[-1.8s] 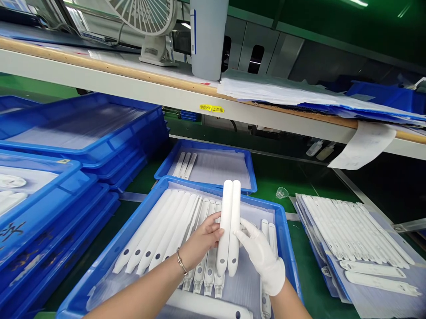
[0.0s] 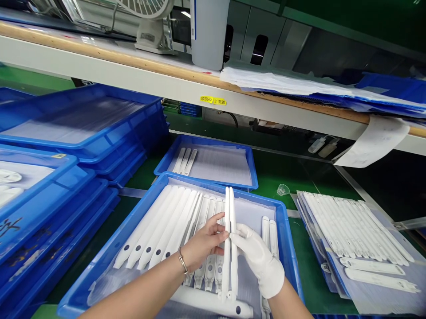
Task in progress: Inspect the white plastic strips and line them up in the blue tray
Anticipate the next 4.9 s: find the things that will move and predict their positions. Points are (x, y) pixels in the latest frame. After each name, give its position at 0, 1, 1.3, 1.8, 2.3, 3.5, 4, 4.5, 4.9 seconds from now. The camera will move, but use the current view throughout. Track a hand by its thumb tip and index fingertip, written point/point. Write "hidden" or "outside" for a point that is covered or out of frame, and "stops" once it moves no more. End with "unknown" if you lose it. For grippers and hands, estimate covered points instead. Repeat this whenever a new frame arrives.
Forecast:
white plastic strip: (226, 241) (227, 237) (225, 238) (232, 252) (254, 265) (250, 263) stops
white plastic strip: (234, 241) (237, 235) (236, 237) (244, 251) hidden (260, 264) stops
white plastic strip: (220, 252) (220, 252) (220, 252) (220, 252) (220, 252) (228, 248) (216, 208) (229, 225) (234, 230)
white plastic strip: (211, 302) (211, 302) (211, 302) (211, 302) (211, 302) (211, 317) (282, 256) (243, 229) (241, 229)
left hand: (229, 231)/(226, 214) (231, 241)/(231, 222) (229, 239)/(230, 222) (237, 242)/(233, 234) (254, 253)/(253, 238) (231, 242)/(229, 242) (219, 203)/(216, 204) (227, 217)/(231, 209) (233, 224)/(238, 217)
right hand: (231, 234)/(225, 231) (231, 238)/(227, 226) (231, 235)/(229, 222) (241, 243)/(238, 238) unknown

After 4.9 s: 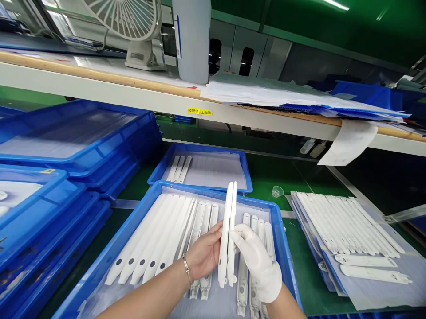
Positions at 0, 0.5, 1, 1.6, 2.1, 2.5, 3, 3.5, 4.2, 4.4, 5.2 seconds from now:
white plastic strip: (226, 234) (224, 230) (224, 232) (222, 230) (219, 230) (210, 222) (216, 223) (217, 220) (219, 224) stops
white plastic strip: (232, 233) (231, 229) (237, 228) (231, 229) (227, 229) (218, 221) (226, 223) (226, 221) (227, 224) (229, 225) (225, 225)
left hand: (226, 229)/(232, 222) (224, 226)/(230, 221) (223, 226)/(226, 216) (222, 224)/(222, 214) (226, 229)/(221, 215) (219, 220)/(211, 208) (226, 229)/(219, 212) (225, 230)/(222, 214) (224, 227)/(227, 216) (223, 224)/(230, 216) (225, 226)/(218, 210)
right hand: (234, 233)/(230, 236) (227, 240)/(227, 241) (234, 236)/(236, 237) (234, 234)/(230, 232) (231, 234)/(226, 233) (216, 259)/(216, 227) (223, 246)/(220, 227) (224, 242)/(219, 228) (226, 246)/(220, 227) (226, 246)/(222, 227) (224, 249)/(218, 230)

